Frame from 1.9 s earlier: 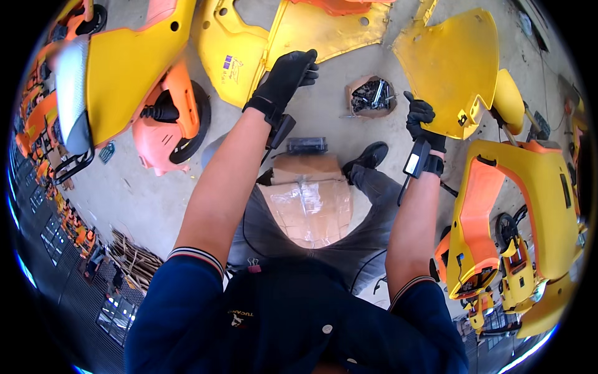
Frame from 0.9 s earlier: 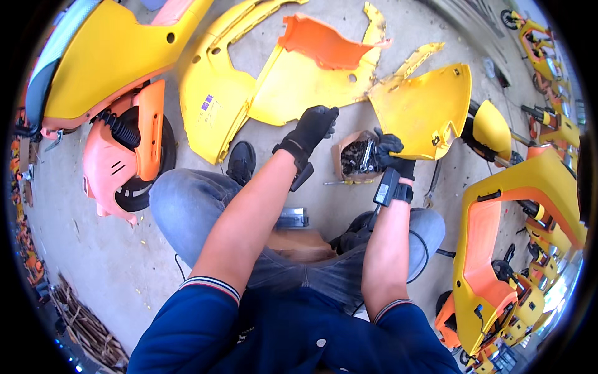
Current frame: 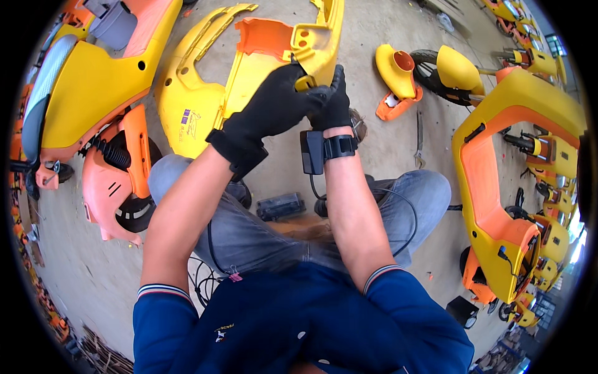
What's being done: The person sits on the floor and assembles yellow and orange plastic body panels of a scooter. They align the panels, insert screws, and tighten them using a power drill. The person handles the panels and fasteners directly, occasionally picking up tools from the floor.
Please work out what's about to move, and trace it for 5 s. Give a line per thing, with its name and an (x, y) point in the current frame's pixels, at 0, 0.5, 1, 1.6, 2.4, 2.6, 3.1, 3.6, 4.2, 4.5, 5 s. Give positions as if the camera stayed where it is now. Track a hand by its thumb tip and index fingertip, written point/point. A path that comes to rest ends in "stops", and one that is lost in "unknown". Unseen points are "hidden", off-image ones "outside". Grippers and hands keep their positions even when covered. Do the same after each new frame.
yellow scooter side panel: (322, 45) (321, 28) (308, 22) (345, 19) (387, 43) (387, 46) (385, 56) (385, 72) (375, 88) (379, 58) (359, 95)
yellow panel with orange center cover: (257, 67) (257, 67) (257, 67) (257, 67) (257, 67) (279, 58) (282, 56) (212, 20) (202, 83) (207, 85) (209, 79)
left hand: (327, 92)/(321, 76) (316, 62)/(312, 46) (312, 37)/(311, 30) (307, 57)/(315, 51) (251, 35)/(261, 47) (247, 29)/(255, 41) (253, 18)/(257, 21) outside (272, 50)/(262, 56) (292, 53)/(281, 55) (307, 67)/(298, 62)
right hand: (329, 73)/(317, 65) (343, 61)/(322, 53) (355, 56)/(337, 45) (397, 46)/(389, 42) (427, 98)/(440, 82) (429, 108)/(442, 92) (420, 122)/(441, 104) (408, 124)/(423, 106) (397, 131)/(405, 116) (387, 114)/(392, 115) (354, 128)/(341, 122)

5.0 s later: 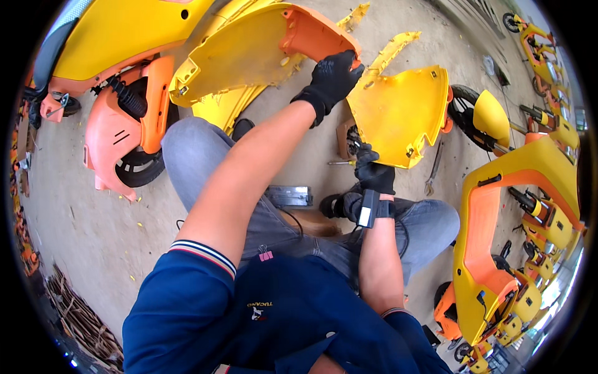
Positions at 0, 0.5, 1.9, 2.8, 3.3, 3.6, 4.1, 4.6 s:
yellow scooter side panel: (400, 112) (385, 120) (374, 114) (366, 111) (377, 121) (387, 125) (405, 129) (400, 125)
yellow panel with orange center cover: (262, 49) (259, 68) (274, 68) (341, 45) (322, 55) (329, 65) (320, 83) (285, 88)
left hand: (362, 69)/(354, 62) (379, 74)/(363, 68) (369, 29)/(376, 48) (341, 32)/(348, 36) (335, 45)/(345, 49) (336, 71)/(345, 70) (337, 91)/(345, 84) (329, 95)/(337, 88)
right hand: (386, 141)/(375, 132) (372, 158)/(361, 148) (358, 162)/(343, 155) (323, 163)/(336, 145) (357, 157)/(347, 159) (365, 157)/(353, 159) (370, 167)/(361, 175) (372, 171)/(365, 177)

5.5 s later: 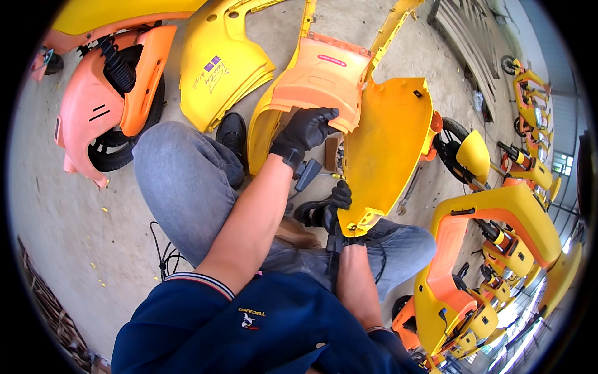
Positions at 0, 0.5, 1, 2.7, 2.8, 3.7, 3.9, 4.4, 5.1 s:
yellow scooter side panel: (388, 145) (374, 143) (365, 146) (353, 139) (353, 140) (352, 141) (353, 141) (351, 140) (349, 136)
yellow panel with orange center cover: (290, 98) (288, 95) (285, 94) (279, 100) (278, 100) (275, 97) (277, 96) (274, 95) (273, 92)
left hand: (329, 109)/(336, 103) (334, 107)/(338, 103) (337, 110)/(341, 105) (325, 114)/(331, 107) (326, 114)/(332, 106) (340, 104)/(343, 97) (341, 108)/(343, 100) (337, 100)/(341, 97) (338, 94)/(340, 86)
right hand: (361, 186)/(351, 190) (356, 183)/(347, 185) (345, 177)/(334, 185) (338, 167)/(326, 164) (337, 167)/(326, 164) (337, 167)/(332, 167) (337, 166)/(333, 167) (333, 172)/(331, 169) (342, 139)/(363, 107)

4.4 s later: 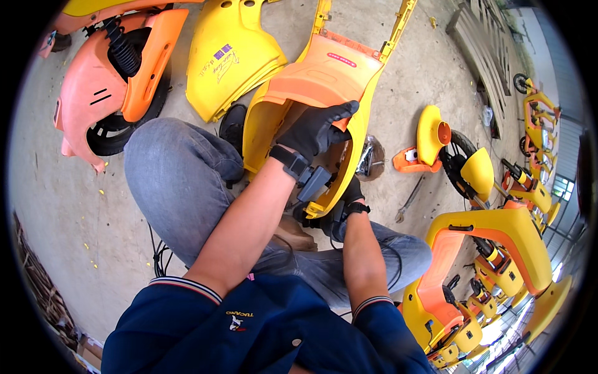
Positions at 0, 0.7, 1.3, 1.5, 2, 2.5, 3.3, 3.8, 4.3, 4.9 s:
yellow scooter side panel: (357, 142) (358, 142) (365, 172) (363, 174) (368, 192) (354, 156) (378, 177) (389, 183) (407, 206) (396, 213)
yellow panel with orange center cover: (285, 92) (284, 88) (297, 67) (294, 69) (315, 83) (319, 80) (329, 85) (363, 79) (411, 90) (378, 93)
left hand: (350, 105)/(354, 101) (352, 98)/(354, 89) (412, 89)/(410, 99) (414, 91)/(409, 102) (426, 110)/(418, 122) (413, 141)/(407, 125) (381, 154)/(370, 141) (362, 129)/(358, 126) (362, 137)/(356, 125) (377, 149)/(369, 138)
right hand: (336, 173)/(334, 170) (351, 145)/(376, 114) (399, 146)/(403, 124) (399, 148)/(400, 133) (407, 152)/(407, 140) (415, 137)/(421, 116) (418, 123)/(422, 120) (438, 124)/(438, 119) (463, 143)/(461, 138) (450, 141)/(448, 133)

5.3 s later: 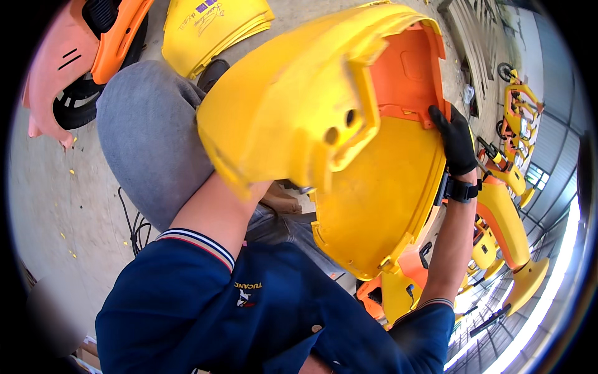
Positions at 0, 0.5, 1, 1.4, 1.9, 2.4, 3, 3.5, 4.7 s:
yellow scooter side panel: (385, 187) (368, 161) (369, 136) (356, 122) (407, 118) (392, 140) (392, 157) (384, 153) (453, 112)
yellow panel with orange center cover: (322, 84) (306, 35) (319, 2) (329, 3) (389, 7) (382, 37) (389, 49) (382, 42) (393, 73)
left hand: (368, 122)/(352, 102) (377, 101)/(362, 87) (430, 50)/(428, 67) (397, 60)/(404, 56) (365, 88)/(403, 78) (368, 136)/(371, 87) (398, 177)/(398, 110) (392, 154)/(387, 88) (467, 15)/(475, 24)
right hand: (435, 109)/(429, 110) (429, 105)/(426, 102) (412, 74)/(422, 72) (390, 92)/(416, 77) (435, 98)/(434, 88) (475, 113)/(464, 94) (471, 108)/(471, 98) (472, 110)/(468, 98) (434, 157)/(412, 139)

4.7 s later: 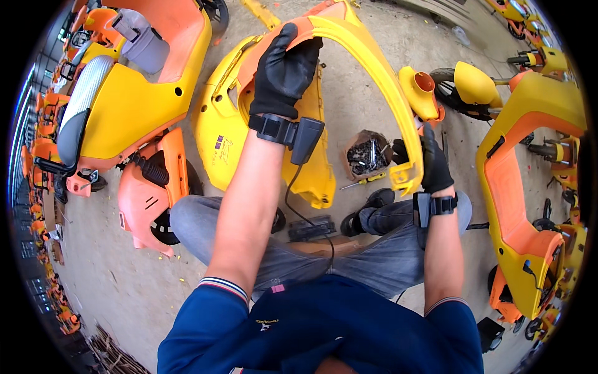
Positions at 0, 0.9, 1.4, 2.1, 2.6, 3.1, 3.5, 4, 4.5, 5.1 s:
yellow scooter side panel: (383, 79) (379, 79) (351, 31) (297, 21) (285, 1) outside outside (322, 3) (319, 11) (348, 18)
yellow panel with orange center cover: (313, 108) (315, 154) (309, 150) (315, 143) (306, 145) (312, 145) (308, 146) (323, 149) (308, 154) (332, 143)
left hand: (285, 31)/(300, 23) (256, 60)/(268, 46) (223, 73)/(249, 51) (216, 86)/(263, 63) (226, 86)/(251, 92) (254, 74)/(241, 49) (251, 64)/(245, 56) (260, 64)/(255, 55) (253, 61)/(247, 56) (274, 39)/(272, 28)
right hand: (429, 124)/(404, 128) (434, 158)/(446, 119) (442, 62)/(435, 38) (410, 30)/(398, 5) outside outside outside (457, 36)/(468, 10) (476, 35)/(455, 17) (498, 35)/(474, 25)

